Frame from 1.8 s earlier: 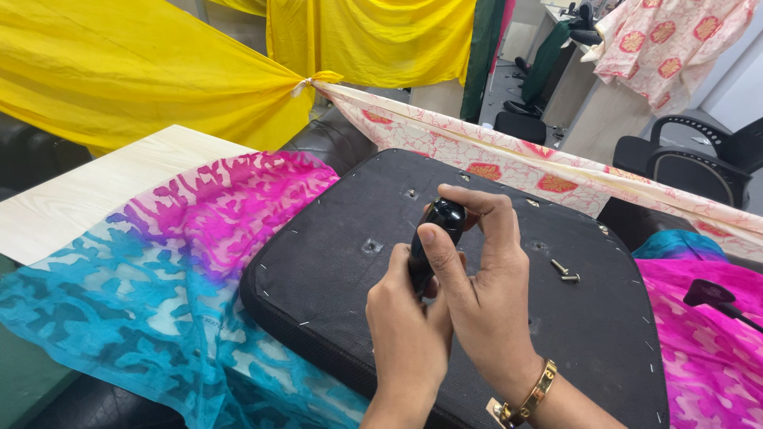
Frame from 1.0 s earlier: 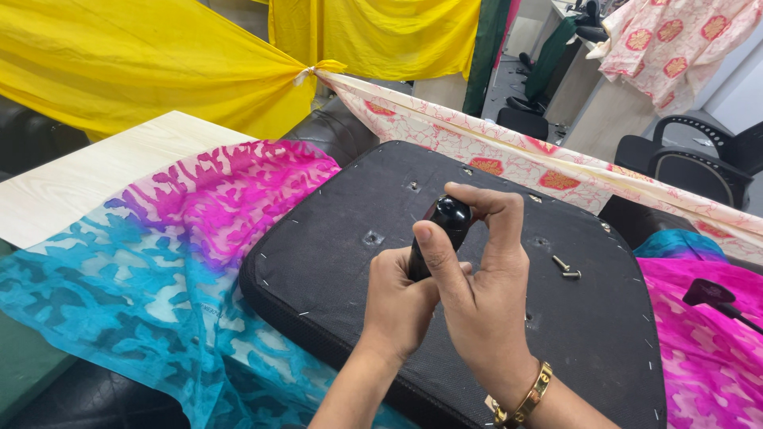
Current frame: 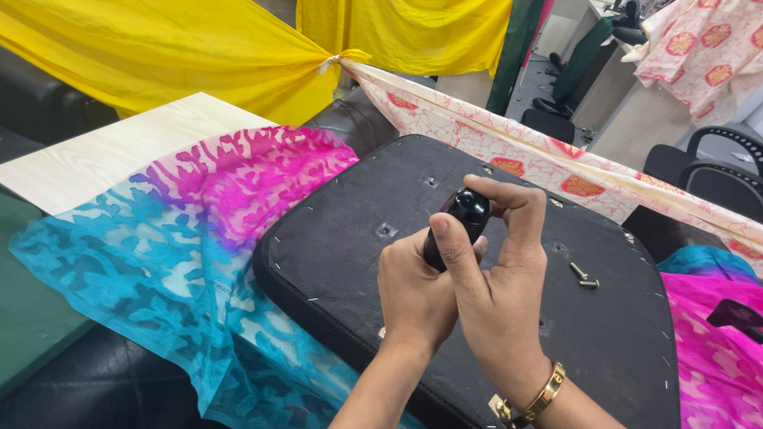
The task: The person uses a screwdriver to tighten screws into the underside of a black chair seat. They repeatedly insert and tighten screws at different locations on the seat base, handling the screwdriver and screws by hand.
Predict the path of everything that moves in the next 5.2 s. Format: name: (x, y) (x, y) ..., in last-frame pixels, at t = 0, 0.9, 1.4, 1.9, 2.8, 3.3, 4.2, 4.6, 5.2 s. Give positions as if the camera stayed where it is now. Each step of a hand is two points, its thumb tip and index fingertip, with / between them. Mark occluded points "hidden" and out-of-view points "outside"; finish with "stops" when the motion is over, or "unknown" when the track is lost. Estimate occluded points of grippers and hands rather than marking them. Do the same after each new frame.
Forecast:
black-handled screwdriver: (449, 236) (442, 239) (444, 229) (427, 230) (437, 232) (454, 233) (474, 257) (571, 312) (493, 317)
left hand: (487, 238)/(472, 265) (478, 246)/(473, 263) (471, 259)/(464, 280) (461, 269)/(450, 266) (473, 240)/(452, 248) (494, 242)/(480, 251) (468, 311)/(447, 274) (427, 358)/(384, 277) (463, 289)/(427, 240)
right hand: (436, 223)/(471, 194) (427, 244)/(463, 199) (428, 224)/(468, 188) (428, 221)/(448, 184) (427, 214)/(437, 181) (438, 208)/(473, 194) (471, 243)/(510, 206) (591, 307)/(625, 306) (501, 354)/(508, 323)

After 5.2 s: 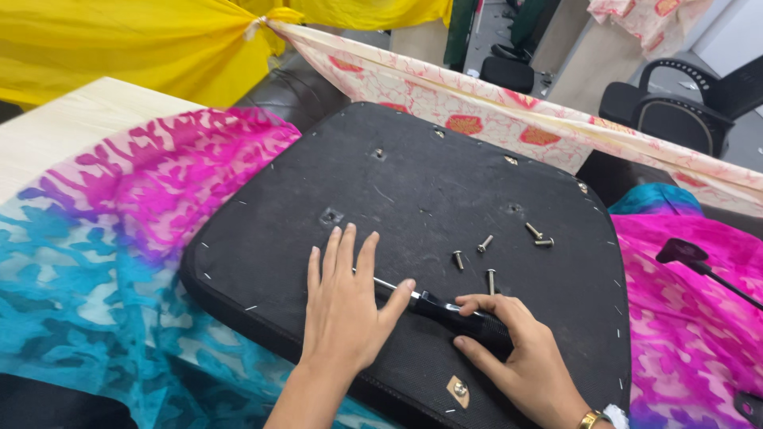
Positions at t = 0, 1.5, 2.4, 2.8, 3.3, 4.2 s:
black-handled screwdriver: (444, 312) (485, 336) stops
bunch of metal screws: (501, 250) (501, 250) (501, 250) (490, 264) (507, 307) (538, 304)
left hand: (410, 284)/(365, 235) (375, 269)/(364, 241) (387, 280)/(376, 252) (380, 272)/(373, 258) (377, 277)/(372, 256) (457, 279)/(452, 248)
right hand: (459, 344)/(463, 309) (504, 271)/(522, 225) (514, 207)/(533, 184) (469, 282)/(451, 242) (479, 326)/(462, 291) (503, 299)/(496, 274)

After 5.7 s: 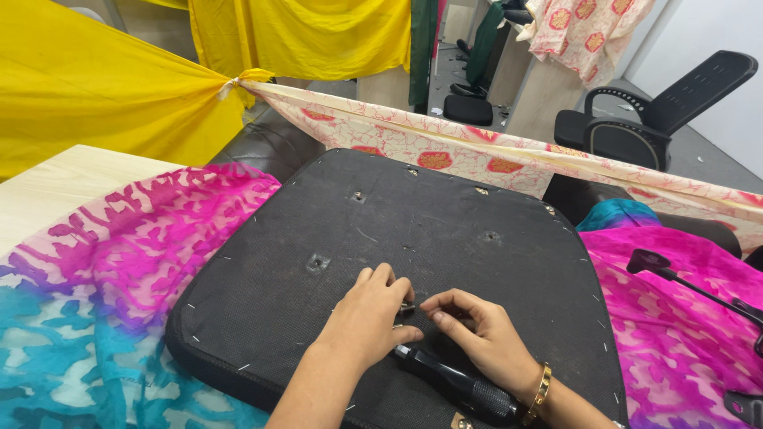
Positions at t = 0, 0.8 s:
bunch of metal screws: (405, 309) (357, 286)
left hand: (415, 338)/(408, 299) (360, 290)/(359, 276)

